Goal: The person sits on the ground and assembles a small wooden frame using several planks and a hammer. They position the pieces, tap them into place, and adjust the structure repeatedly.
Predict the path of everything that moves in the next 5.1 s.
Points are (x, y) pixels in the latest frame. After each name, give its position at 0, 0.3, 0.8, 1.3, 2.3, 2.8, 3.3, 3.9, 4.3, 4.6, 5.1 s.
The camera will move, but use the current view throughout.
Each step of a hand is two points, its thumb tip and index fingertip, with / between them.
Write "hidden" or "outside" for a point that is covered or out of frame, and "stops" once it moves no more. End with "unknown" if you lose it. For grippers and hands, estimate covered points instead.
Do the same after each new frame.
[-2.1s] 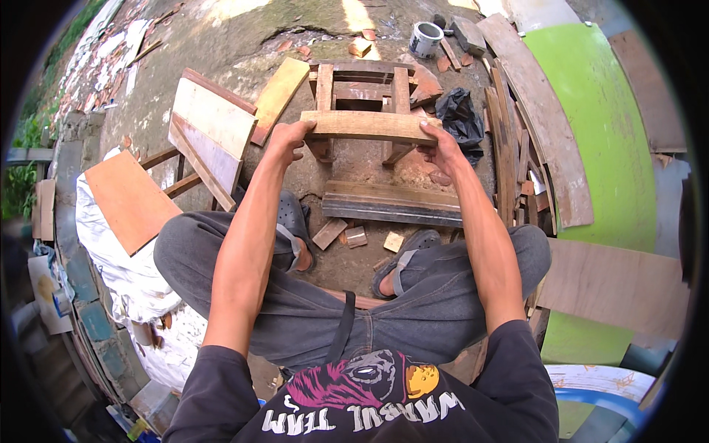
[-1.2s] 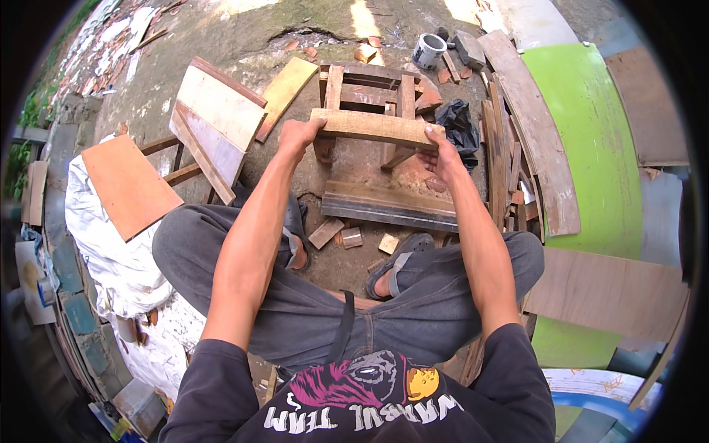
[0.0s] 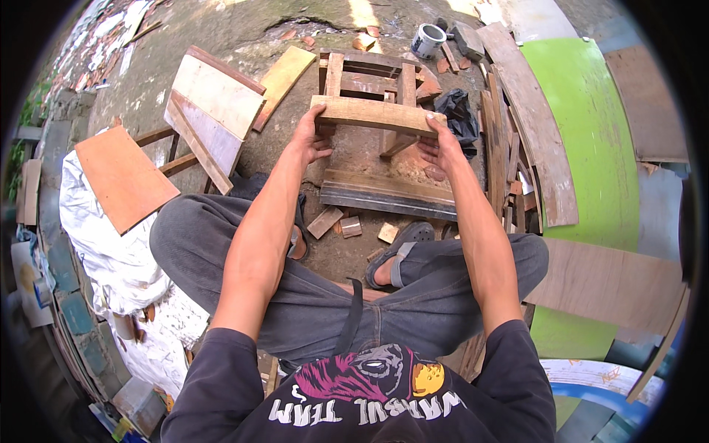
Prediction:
short pale wooden plank: (378, 114) (377, 113) (380, 73) (380, 47) (382, 37) (382, 37) (380, 46) (395, 33) (470, 41) (445, 83) (452, 90)
small wooden stool frame: (369, 93) (369, 93) (369, 84) (364, 78) (367, 72) (366, 72) (368, 74) (366, 72) stops
left hand: (323, 102)/(326, 123) (323, 104)/(325, 127) (329, 59)/(320, 90) (333, 34)/(314, 70) (335, 19)/(317, 60) (335, 21)/(312, 54) (335, 35)/(313, 63) (337, 46)/(317, 22) (343, 48)/(323, 19) (335, 56)/(320, 16) (332, 58)/(323, 22)
right hand: (428, 117)/(425, 129) (428, 116)/(424, 129) (430, 74)/(430, 88) (433, 46)/(435, 64) (439, 35)/(438, 56) (436, 35)/(436, 44) (436, 46)/(434, 55) (453, 40)/(445, 47) (506, 77)/(493, 79) (502, 91)/(501, 102) (508, 94)/(512, 104)

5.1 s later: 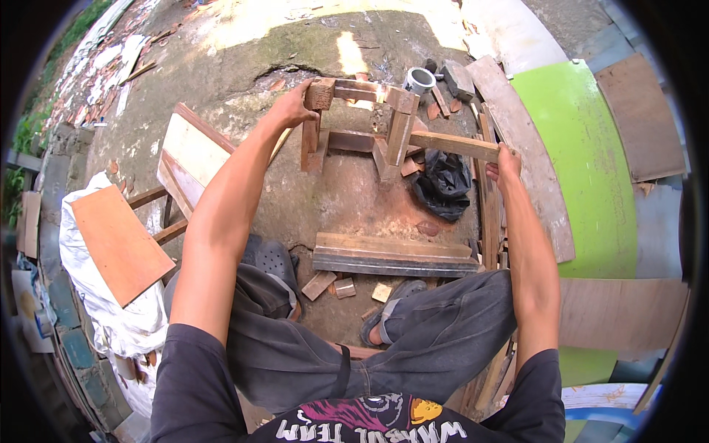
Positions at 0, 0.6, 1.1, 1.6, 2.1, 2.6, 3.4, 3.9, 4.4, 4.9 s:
short pale wooden plank: (443, 142) (461, 108) (445, 152) (433, 201) (429, 196) (426, 193) (424, 194) (429, 203) (434, 211) (460, 150)
small wooden stool frame: (354, 127) (355, 128) (358, 129) (356, 128) (356, 125) (358, 127) (355, 135) (353, 151) stops
left hand: (319, 119)/(309, 78) (317, 116)/(307, 86) (319, 119)/(307, 87) (322, 121)/(303, 80) (318, 115)/(303, 70) (318, 119)/(304, 75) (311, 134)/(296, 117) (305, 197)/(292, 183) (322, 197)/(296, 174) (299, 182)/(299, 185)
right hand: (501, 142)/(505, 151) (509, 135)/(496, 142) (490, 141)/(502, 147) (466, 171)/(468, 183) (451, 165)/(460, 182) (439, 167)/(454, 151) (437, 175)/(451, 151) (447, 193)/(462, 170) (455, 205)/(472, 186) (516, 168)/(524, 165)

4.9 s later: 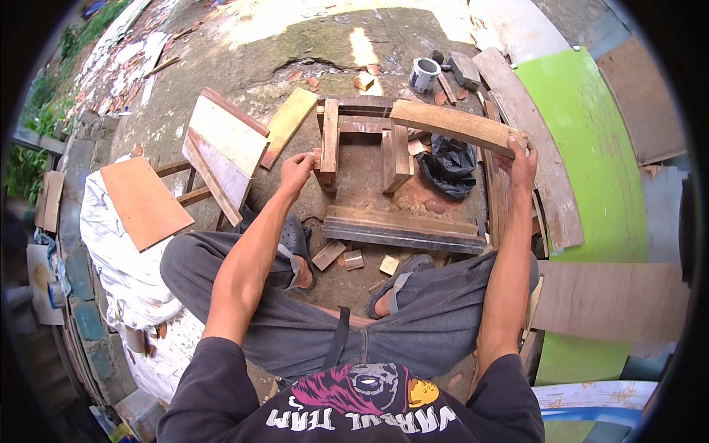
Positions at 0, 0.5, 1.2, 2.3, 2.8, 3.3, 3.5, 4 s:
short pale wooden plank: (459, 124) (396, 155) (395, 152) (374, 155) stops
right hand: (511, 137)/(521, 138) (450, 156)/(447, 154) (450, 156)/(443, 155) (425, 157)/(421, 155) (425, 157)/(419, 162) stops

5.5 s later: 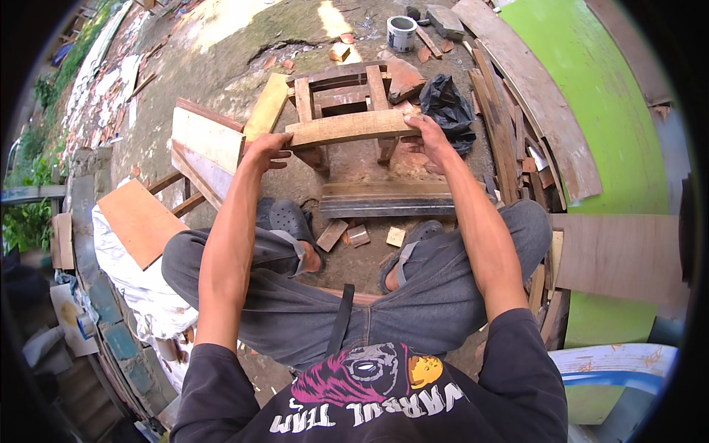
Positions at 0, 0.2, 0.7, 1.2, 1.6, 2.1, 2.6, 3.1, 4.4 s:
short pale wooden plank: (353, 126) (357, 126) (352, 127) (351, 129) (354, 126) (350, 125) (341, 104) (343, 104) (348, 104)
left hand: (292, 133)/(292, 143) (295, 131)/(294, 140) (298, 133)/(299, 140) (301, 134)/(300, 143) (301, 131)/(302, 144) (292, 111)/(293, 107) (323, 126)/(299, 111) (326, 136)/(299, 111) (332, 137)/(302, 111)
right hand: (407, 119)/(408, 119) (412, 118)/(427, 96) (411, 143)/(408, 105) (413, 142)/(410, 106) (415, 145)/(411, 109) (397, 161)/(411, 137) (375, 145)/(392, 126) (380, 146)/(393, 123) (383, 145)/(398, 123)

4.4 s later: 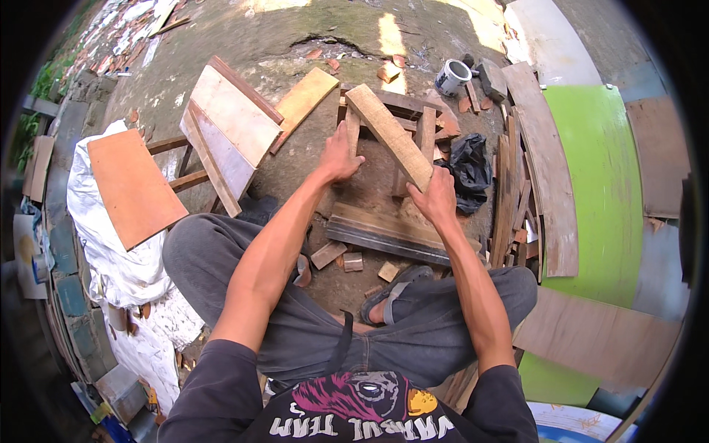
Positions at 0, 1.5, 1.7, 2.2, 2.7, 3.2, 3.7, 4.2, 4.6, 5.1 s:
left hand: (361, 159)/(340, 122) (350, 99)/(340, 97) (350, 99)/(341, 100) (357, 96)/(347, 99) stops

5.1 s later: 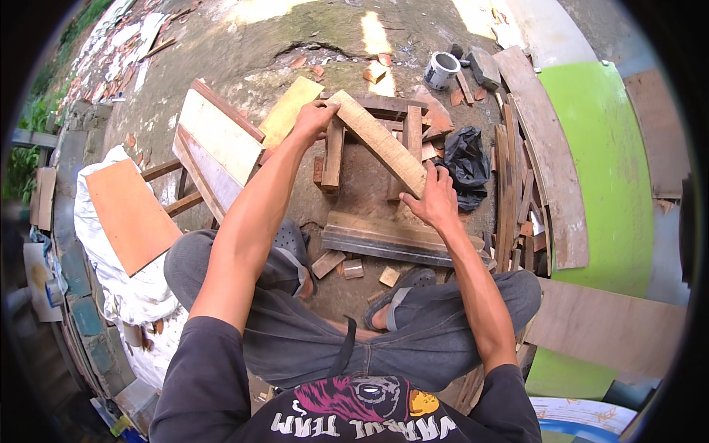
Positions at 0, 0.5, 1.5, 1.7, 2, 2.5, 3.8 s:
short pale wooden plank: (379, 141) (377, 141) (381, 142) (385, 141) (382, 142) (377, 141) (391, 155)
small black marker: hidden hidden (463, 278) (462, 261) (439, 184) hidden hidden
left hand: (340, 107)/(331, 108) (339, 107)/(316, 99) (400, 187)/(414, 166) (399, 185)/(417, 165) (391, 185)/(413, 169) (428, 164)/(409, 157) (401, 130)/(391, 142)
right hand: (411, 196)/(433, 164) (411, 197)/(426, 164) (461, 281)/(473, 272) (454, 266)/(467, 254) (421, 208)/(449, 180) (418, 206)/(440, 175) (395, 267)/(401, 229)

